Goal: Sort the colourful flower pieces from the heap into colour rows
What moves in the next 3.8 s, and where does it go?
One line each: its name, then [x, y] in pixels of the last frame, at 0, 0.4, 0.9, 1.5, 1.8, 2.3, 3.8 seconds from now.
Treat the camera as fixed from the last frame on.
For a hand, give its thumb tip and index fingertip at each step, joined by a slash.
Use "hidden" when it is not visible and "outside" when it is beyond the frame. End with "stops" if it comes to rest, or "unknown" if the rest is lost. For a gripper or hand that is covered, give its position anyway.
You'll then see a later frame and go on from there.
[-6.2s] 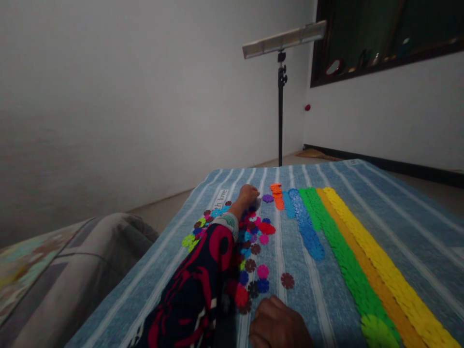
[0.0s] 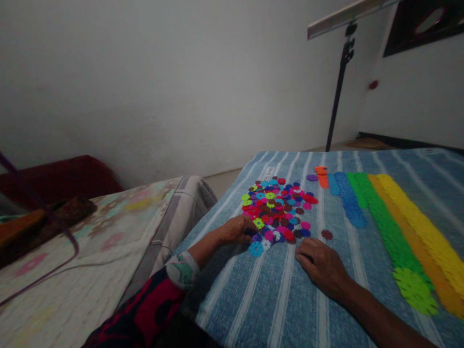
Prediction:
purple flower piece: hidden hidden hidden [288, 224] [287, 220] [284, 230] [297, 195]

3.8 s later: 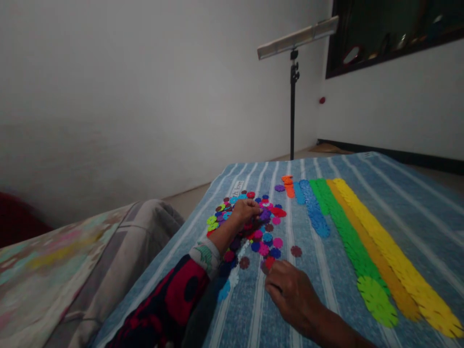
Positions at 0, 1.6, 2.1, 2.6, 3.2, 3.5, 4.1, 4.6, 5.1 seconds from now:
purple flower piece: [265, 216] [279, 190] stops
light blue flower piece: [223, 290] [223, 290] [223, 290] [223, 290] [223, 290] [223, 290] [243, 285] stops
left hand: [264, 211]/[259, 211] [278, 222]/[279, 222] [255, 232]/[260, 233] [254, 250]/[252, 244] [246, 270]/[247, 250] [231, 273]/[226, 252] [248, 255]/[244, 239] [227, 241]/[222, 234] [224, 236]/[219, 237]

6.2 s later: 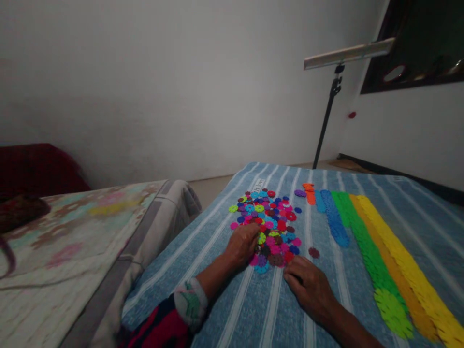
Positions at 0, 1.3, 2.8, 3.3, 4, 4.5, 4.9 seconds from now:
light blue flower piece: [262, 266] hidden hidden [271, 245] [274, 244] [284, 238] [344, 233]
left hand: [257, 236]/[263, 235] [240, 217]/[242, 221] [252, 253]/[247, 245] [257, 243]/[248, 238] [272, 245]/[267, 242] [272, 243]/[270, 242] [270, 239]/[266, 241]
right hand: [289, 272]/[286, 283] [264, 265]/[261, 259] [271, 255]/[270, 258] [277, 250]/[274, 254] [281, 242]/[277, 245] [290, 237]/[289, 243] [346, 231]/[343, 234]

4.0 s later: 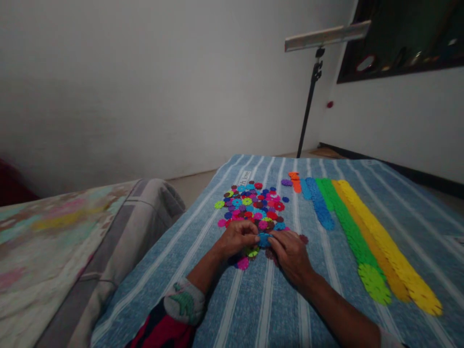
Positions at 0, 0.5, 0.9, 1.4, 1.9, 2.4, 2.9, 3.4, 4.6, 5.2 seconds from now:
light blue flower piece: [264, 240] [274, 232] [330, 219] [328, 222] [328, 224] stops
light blue flower piece: [237, 203] [237, 203] [237, 203] [237, 203] [237, 203] [237, 203] [237, 203] [237, 203] [279, 221] [284, 226]
left hand: [262, 241]/[257, 238] [262, 239]/[259, 237] [260, 235]/[256, 237] [258, 233]/[254, 237] [258, 233]/[254, 238] [259, 234]/[254, 238] [257, 234]/[254, 238] [235, 207]/[237, 208] [278, 220]/[276, 222] [271, 215]/[273, 217]
right hand: [271, 236]/[266, 240] [280, 229]/[279, 236] [330, 217]/[328, 220] [331, 220]/[327, 215] [336, 220]/[330, 214] [331, 222]/[328, 219] [318, 220]/[315, 219] [291, 234]/[290, 240] [290, 228]/[286, 220] [291, 228]/[286, 229]

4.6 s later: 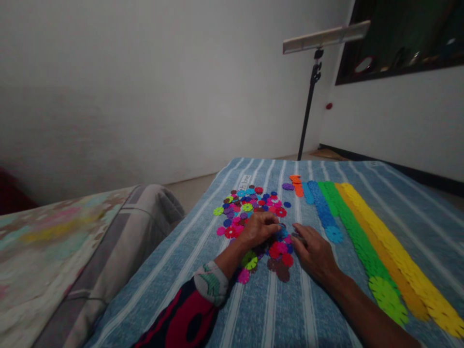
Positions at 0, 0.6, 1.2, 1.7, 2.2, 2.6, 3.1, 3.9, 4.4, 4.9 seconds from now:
light blue flower piece: [282, 229] [288, 235] [288, 236] [288, 236] [288, 234] [289, 232] [295, 234] [336, 230] stops
light blue flower piece: hidden hidden [264, 224] [265, 227] [263, 217] [284, 232] [290, 233] [333, 227] stops
left hand: [281, 228]/[278, 229] [273, 222]/[275, 223] [258, 226]/[260, 225] [258, 233]/[259, 228] [260, 219]/[258, 216] [280, 232]/[279, 228] [280, 230]/[280, 226] [270, 240]/[271, 235] [269, 238]/[267, 233] [271, 238]/[270, 231]
right hand: [294, 236]/[289, 228] [295, 236]/[290, 237] [295, 237]/[290, 238] [296, 237]/[290, 237] [295, 236]/[290, 235] [294, 234]/[291, 232] [298, 230]/[295, 231] [338, 221]/[328, 216] [347, 226]/[334, 220] [344, 229]/[329, 224]

